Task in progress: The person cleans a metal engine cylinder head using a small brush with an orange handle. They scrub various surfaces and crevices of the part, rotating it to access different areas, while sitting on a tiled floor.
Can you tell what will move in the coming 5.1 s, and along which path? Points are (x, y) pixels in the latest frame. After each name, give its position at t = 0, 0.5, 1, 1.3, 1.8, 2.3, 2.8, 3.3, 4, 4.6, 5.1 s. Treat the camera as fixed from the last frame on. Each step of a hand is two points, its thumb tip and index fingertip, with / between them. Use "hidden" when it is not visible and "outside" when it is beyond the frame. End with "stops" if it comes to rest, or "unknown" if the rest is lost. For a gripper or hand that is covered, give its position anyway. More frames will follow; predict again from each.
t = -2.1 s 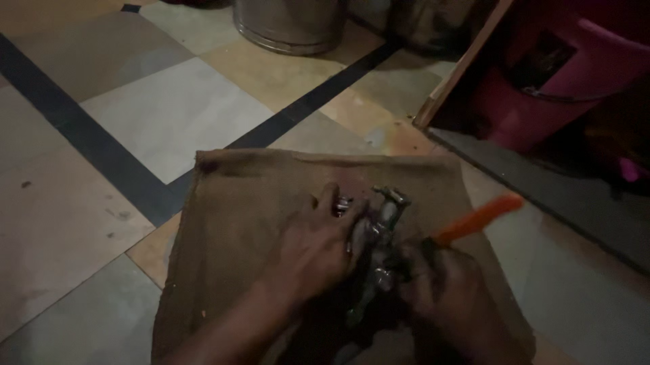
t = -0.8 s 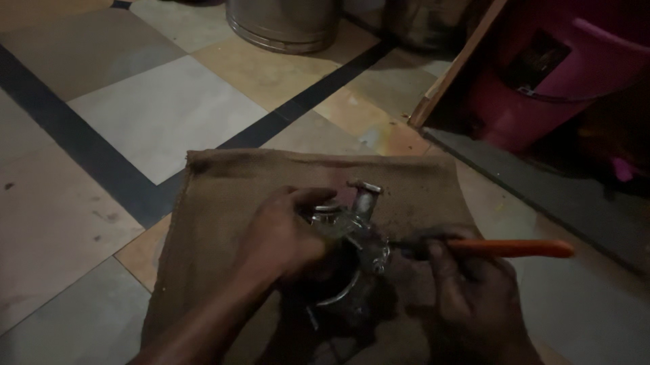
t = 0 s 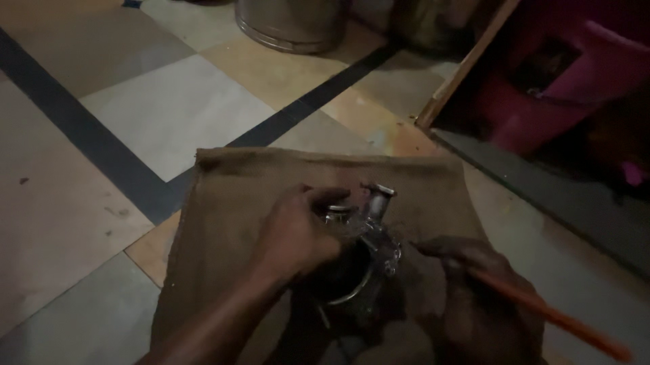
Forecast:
metal engine cylinder head: (350, 259) (354, 261) (351, 262) (351, 260) (352, 260) (357, 267) (363, 276) (359, 275) (354, 272) (355, 263) (353, 263)
orange-handled cleaning tool: (511, 295) (513, 299) (512, 299) (453, 273) (440, 257) (514, 256) (482, 268) (467, 276) (432, 267) (515, 291) (480, 280)
left hand: (333, 240)/(340, 195) (342, 236)/(342, 192) (337, 238)/(339, 193) (340, 237)/(339, 194) (339, 239)/(342, 193) (344, 254)/(355, 202) (355, 258)/(362, 209) (357, 256)/(361, 210) (353, 261)/(361, 210) (346, 254)/(354, 203) (330, 247)/(355, 203)
right hand: (410, 276)/(425, 244) (418, 284)/(419, 259) (434, 275)/(439, 250) (424, 271)/(422, 250) (428, 266)/(431, 262) (441, 250)/(442, 250) (434, 271)/(432, 257) (440, 297)/(443, 282) (422, 277)/(426, 265) (411, 301)/(415, 274) (413, 298)/(414, 282)

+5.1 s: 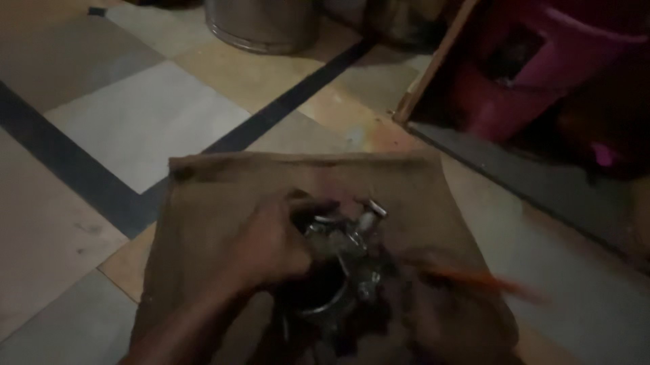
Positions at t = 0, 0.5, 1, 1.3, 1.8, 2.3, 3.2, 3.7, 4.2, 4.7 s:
metal engine cylinder head: (330, 271) (328, 277) (325, 281) (327, 272) (326, 274) (326, 274) (317, 269) (328, 272) (329, 274) (331, 269)
orange-handled cleaning tool: (459, 276) (409, 267) (409, 270) (473, 247) (450, 232) (449, 232) (452, 228) (435, 226) (422, 231) (402, 248)
left hand: (306, 256)/(329, 209) (331, 260)/(329, 213) (322, 260)/(334, 213) (320, 260)/(329, 212) (322, 262)/(324, 209) (313, 264)/(322, 208) (295, 251)/(301, 209) (323, 260)/(324, 203) (322, 259)/(325, 206) (317, 257)/(323, 208)
right hand: (396, 300)/(396, 283) (401, 282)/(399, 282) (402, 286)/(398, 263) (406, 285)/(412, 258) (398, 268)/(398, 263) (401, 261)/(394, 260) (400, 270)/(396, 280) (389, 260)/(391, 259) (385, 268)/(390, 257) (386, 263)/(385, 246)

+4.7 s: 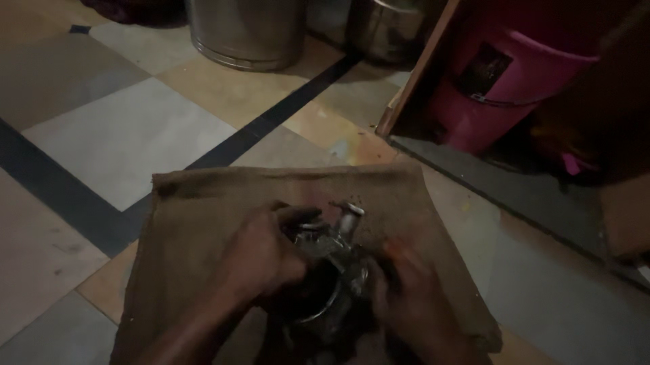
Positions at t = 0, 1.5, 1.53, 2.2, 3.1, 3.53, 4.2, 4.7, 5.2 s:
metal engine cylinder head: (319, 275) (316, 277) (317, 277) (317, 282) (318, 280) (309, 271) (313, 281) (305, 278) (279, 257)
orange-handled cleaning tool: (389, 252) (414, 228) (412, 231) (451, 226) (411, 236) (477, 228) (430, 244) (411, 265) (396, 203)
left hand: (305, 263)/(311, 215) (307, 267)/(317, 214) (305, 267)/(316, 214) (308, 261)/(315, 214) (301, 271)/(318, 216) (292, 256)/(298, 214) (302, 268)/(307, 213) (297, 256)/(304, 208) (266, 248)/(260, 206)
right hand: (374, 267)/(372, 251) (369, 267)/(374, 269) (368, 268)/(372, 268) (396, 250)/(401, 253) (373, 277)/(376, 277) (395, 282)/(397, 253) (375, 272)/(374, 267) (386, 300)/(383, 295) (419, 236)/(421, 239)

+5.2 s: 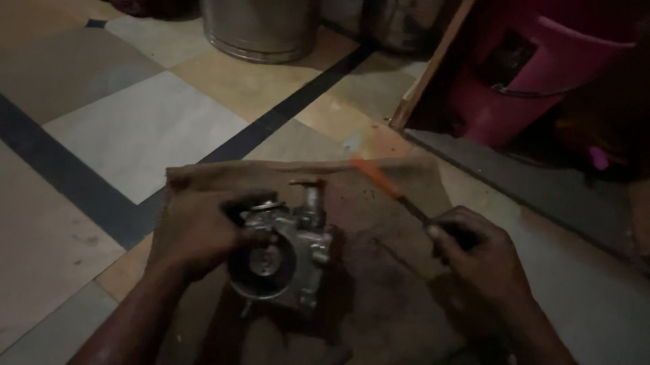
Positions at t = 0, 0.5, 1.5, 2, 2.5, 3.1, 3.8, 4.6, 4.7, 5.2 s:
metal engine cylinder head: (280, 252) (303, 281) (286, 271) (292, 277) (297, 280) (295, 279) (293, 284) (299, 287) (304, 277) (306, 276)
orange-handled cleaning tool: (401, 199) (454, 257) (422, 306) (405, 333) (436, 317) (427, 321) (380, 312) (387, 337) (409, 330) (412, 325)
left hand: (267, 243)/(263, 201) (300, 284)/(329, 215) (261, 269)/(295, 206) (272, 284)/(312, 221) (284, 281)/(318, 224) (272, 288)/(312, 223) (276, 290)/(312, 224) (276, 274)/(307, 228) stops
right hand: (426, 233)/(427, 236) (472, 207)/(457, 213) (350, 319)/(343, 288) (398, 302)/(392, 288) (396, 294)/(406, 272) (364, 306)/(378, 286) (352, 308)/(361, 288) (350, 307)/(356, 289) (351, 308)/(356, 290) (352, 310)/(355, 294)

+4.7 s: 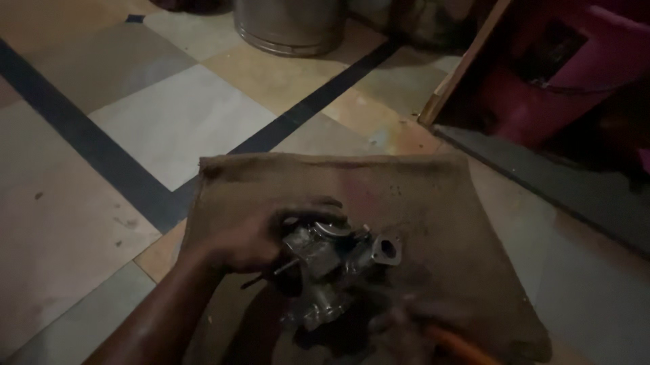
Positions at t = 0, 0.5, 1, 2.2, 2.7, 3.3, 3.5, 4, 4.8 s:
orange-handled cleaning tool: (432, 332) (434, 326) (423, 338) (400, 327) (390, 332) (422, 318) (440, 315) (433, 286) (406, 285)
left hand: (296, 270)/(331, 226) (297, 267)/(333, 222) (300, 280)/(334, 221) (294, 276)/(330, 221) (295, 271)/(331, 215) (302, 272)/(339, 218) (300, 271)/(338, 217) (291, 273)/(328, 203) (293, 280)/(334, 217)
right hand: (372, 305)/(378, 288) (373, 307)/(376, 292) (371, 307)/(372, 293) (364, 306)/(361, 296) (366, 316)/(375, 296) (377, 307)/(381, 296) (375, 299)/(376, 286) (400, 297)/(397, 293) (388, 288)/(388, 304)

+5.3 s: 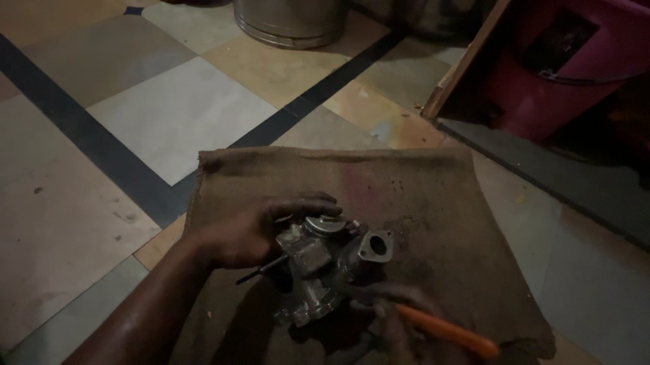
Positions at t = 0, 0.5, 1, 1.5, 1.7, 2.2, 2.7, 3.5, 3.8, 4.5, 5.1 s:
metal engine cylinder head: (321, 268) (319, 274) (319, 274) (316, 271) (306, 269) (315, 261) (339, 259) (342, 291) (341, 291) stops
orange-handled cleaning tool: (411, 315) (408, 290) (407, 300) (371, 331) (490, 296) (430, 255) (523, 243) (489, 243) (444, 259) (423, 269) (421, 269)
left hand: (297, 270)/(335, 210) (299, 274)/(341, 213) (293, 275)/(340, 215) (296, 264)/(340, 205) (261, 261)/(313, 197) (332, 272)/(304, 209) (330, 254)/(329, 199) (324, 301)/(348, 227) stops
right hand: (382, 304)/(378, 297) (395, 284)/(397, 273) (387, 302)/(387, 293) (404, 301)/(416, 270) (425, 284)/(451, 245) (412, 243)/(397, 256) (509, 225)/(479, 220) (477, 236)/(459, 237) (424, 258)/(424, 262) (392, 261)/(388, 261) (395, 290)/(397, 284)

